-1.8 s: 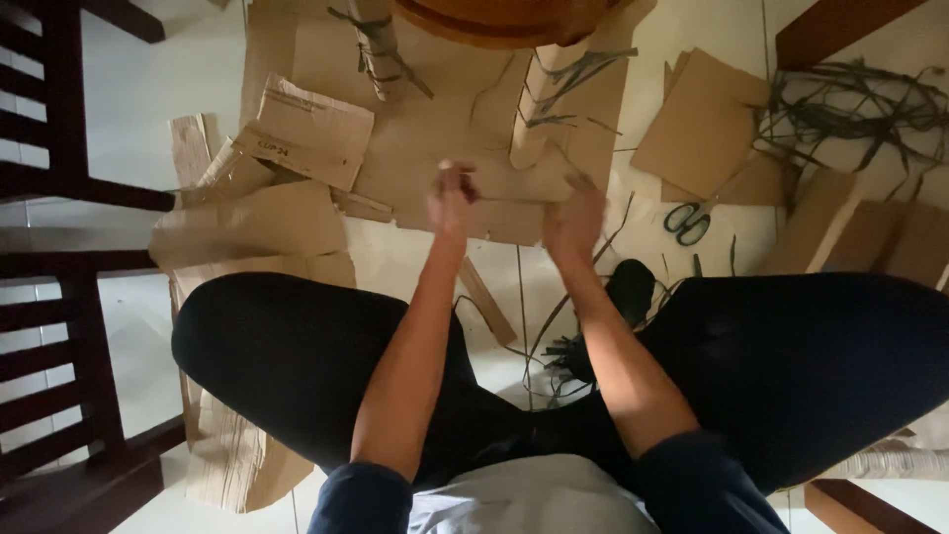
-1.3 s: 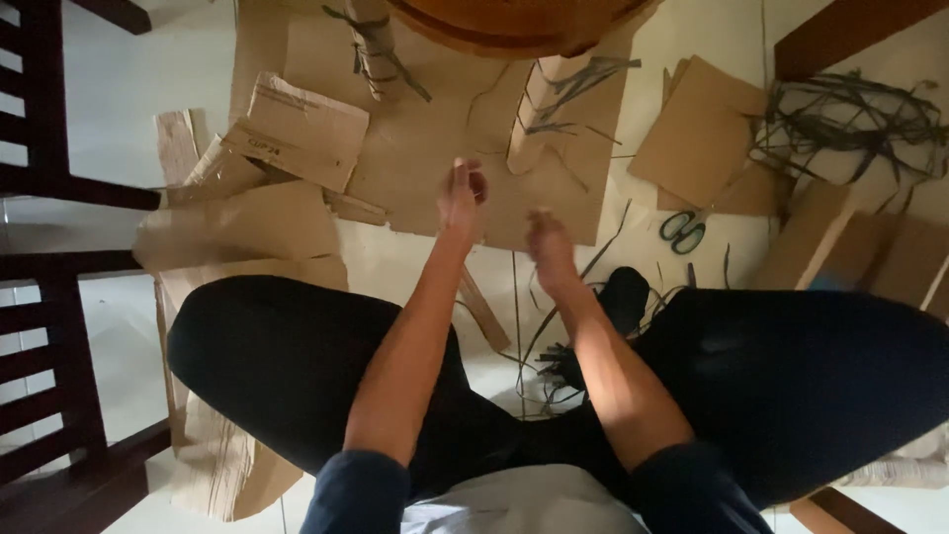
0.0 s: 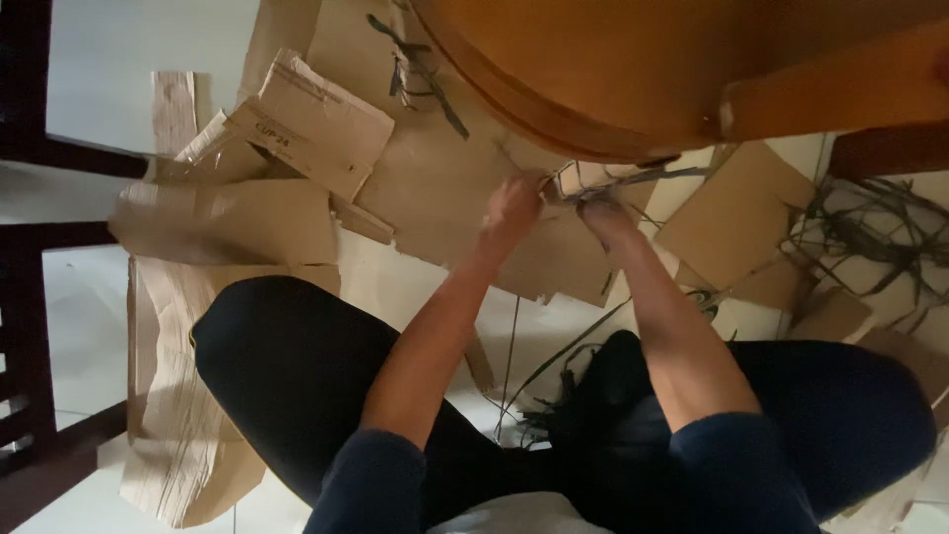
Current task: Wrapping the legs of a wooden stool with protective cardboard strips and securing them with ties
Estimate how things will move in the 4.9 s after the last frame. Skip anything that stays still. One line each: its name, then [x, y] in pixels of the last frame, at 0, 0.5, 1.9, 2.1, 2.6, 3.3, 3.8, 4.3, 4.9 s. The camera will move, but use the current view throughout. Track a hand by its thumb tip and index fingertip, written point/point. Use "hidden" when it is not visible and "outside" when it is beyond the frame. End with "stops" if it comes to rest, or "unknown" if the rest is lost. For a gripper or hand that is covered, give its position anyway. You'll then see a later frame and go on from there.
thin dark tie string: [564, 202] [565, 219] [558, 214] [563, 215] [572, 218] [571, 223] [572, 225] [576, 224] [570, 235]
left hand: [540, 202]/[541, 183] [540, 216]/[548, 216] [544, 216]/[549, 214] [555, 210]/[560, 210] [576, 205]/[571, 208] [559, 207]/[556, 205] [556, 213]/[559, 205] [573, 212]/[571, 209] [561, 220]/[566, 211]
right hand: [578, 201]/[583, 205] [594, 216]/[591, 206] [569, 216]/[571, 215] [568, 218]/[558, 228] [572, 225]/[563, 241] [590, 234]/[590, 238] [582, 240]/[585, 244] [589, 235]/[578, 239] [580, 244]/[571, 245]

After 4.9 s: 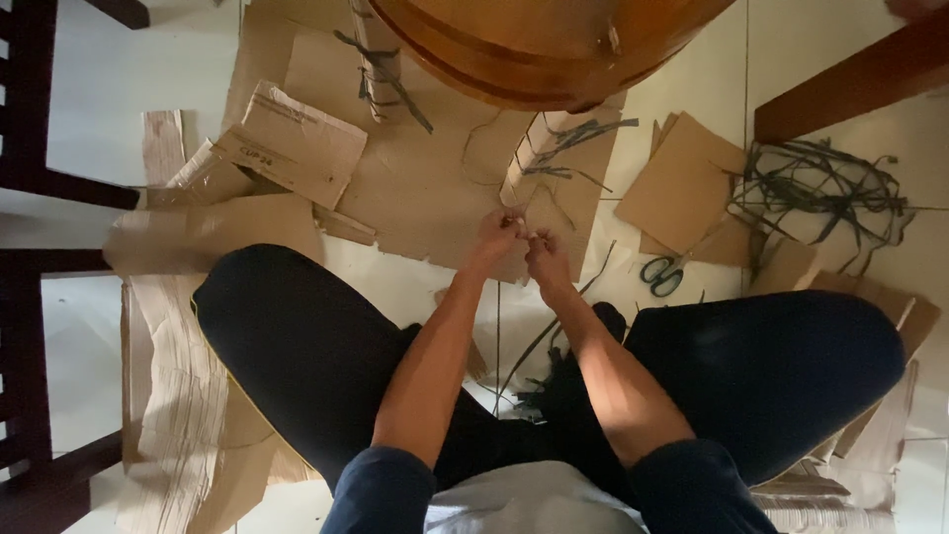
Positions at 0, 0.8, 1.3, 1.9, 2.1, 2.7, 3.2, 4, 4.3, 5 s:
thin dark tie string: [526, 233] [529, 214] [527, 194] [525, 203] [527, 208] [533, 200] [526, 213] [520, 199] [515, 205] [513, 209]
left hand: [519, 223]/[522, 215] [496, 210]/[499, 207] [489, 175]/[488, 179] [493, 212]/[496, 217] [496, 221]/[496, 230] [497, 196]/[497, 206] [499, 186]/[491, 204] [496, 188]/[494, 202] [496, 192]/[492, 205] [470, 174]/[477, 188]
right hand: [533, 235]/[526, 238] [550, 234]/[548, 233] [571, 172]/[573, 174] [569, 197]/[566, 199] [566, 208]/[566, 220] [580, 193]/[581, 205] [565, 168]/[568, 166] [554, 205]/[561, 197] [518, 219]/[520, 196] [562, 210]/[555, 210]

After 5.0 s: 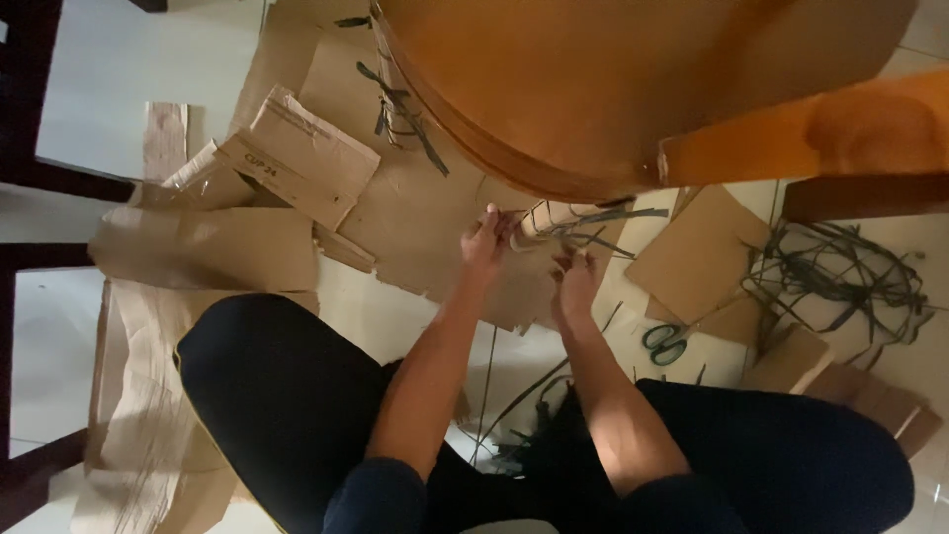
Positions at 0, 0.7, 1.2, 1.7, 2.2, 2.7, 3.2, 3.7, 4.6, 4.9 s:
thin dark tie string: [531, 242] [534, 261] [526, 224] [522, 234] [517, 238] [518, 237] [518, 232] [514, 234] [514, 237] [521, 241]
left hand: [492, 202]/[497, 216] [480, 213]/[477, 218] [493, 218]/[486, 226] [496, 224]/[503, 237] [514, 242]/[514, 250] [510, 235]/[510, 244] [516, 230]/[513, 233] [511, 228]/[500, 233] [511, 233]/[508, 237] [502, 236]/[499, 238]
right hand: [580, 248]/[573, 246] [577, 275]/[579, 264] [539, 248]/[540, 253] [535, 242]/[531, 241] [516, 243]/[515, 237] [522, 242]/[515, 239] [529, 245]/[516, 244] [521, 245]/[512, 246] [525, 251]/[517, 252] [547, 256]/[539, 255]

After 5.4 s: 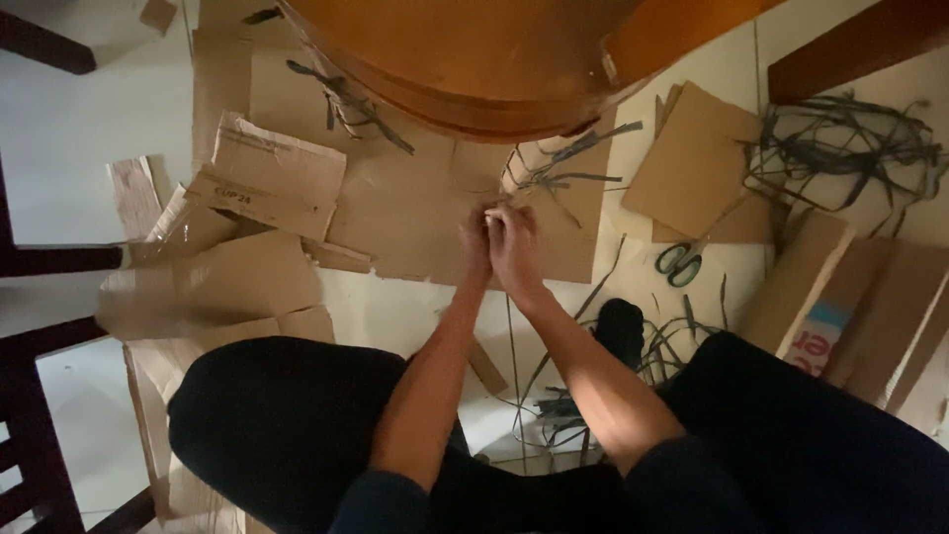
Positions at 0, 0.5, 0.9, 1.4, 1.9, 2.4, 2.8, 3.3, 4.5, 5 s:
left hand: [483, 212]/[495, 209] [489, 214]/[496, 222] [499, 213]/[500, 223] [489, 222]/[492, 217] [499, 226]/[489, 216] [494, 223]/[491, 220] [486, 209]/[489, 217] [491, 206]/[492, 218] [488, 207]/[489, 215] [477, 190]/[469, 190]
right hand: [490, 217]/[487, 217] [482, 217]/[477, 215] [508, 211]/[498, 199] [519, 220]/[506, 206] [508, 217]/[492, 203] [501, 222]/[497, 213] [500, 218]/[493, 213] [506, 215]/[503, 216] [510, 209]/[505, 213] [520, 204]/[520, 203]

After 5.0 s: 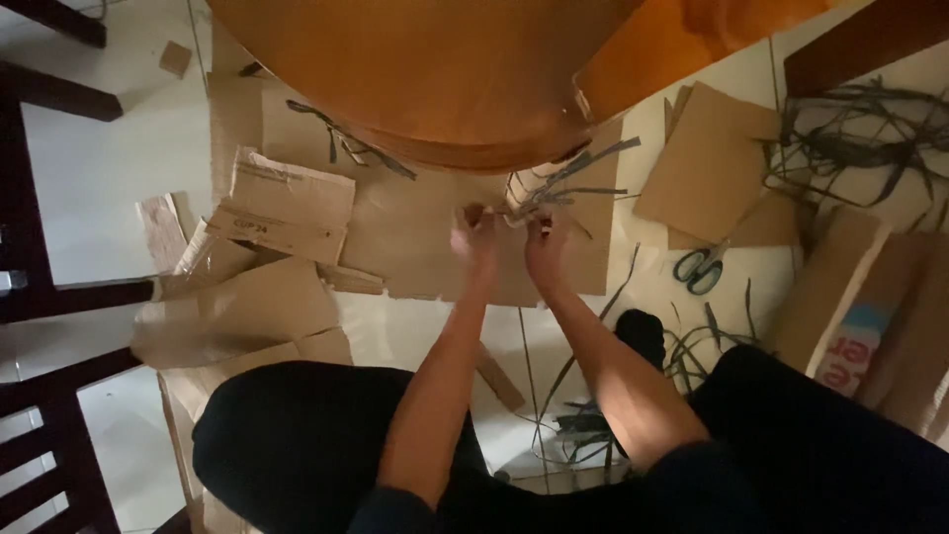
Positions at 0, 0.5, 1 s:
left hand: [490, 201]/[483, 201] [511, 216]/[497, 206] [507, 210]/[508, 214]

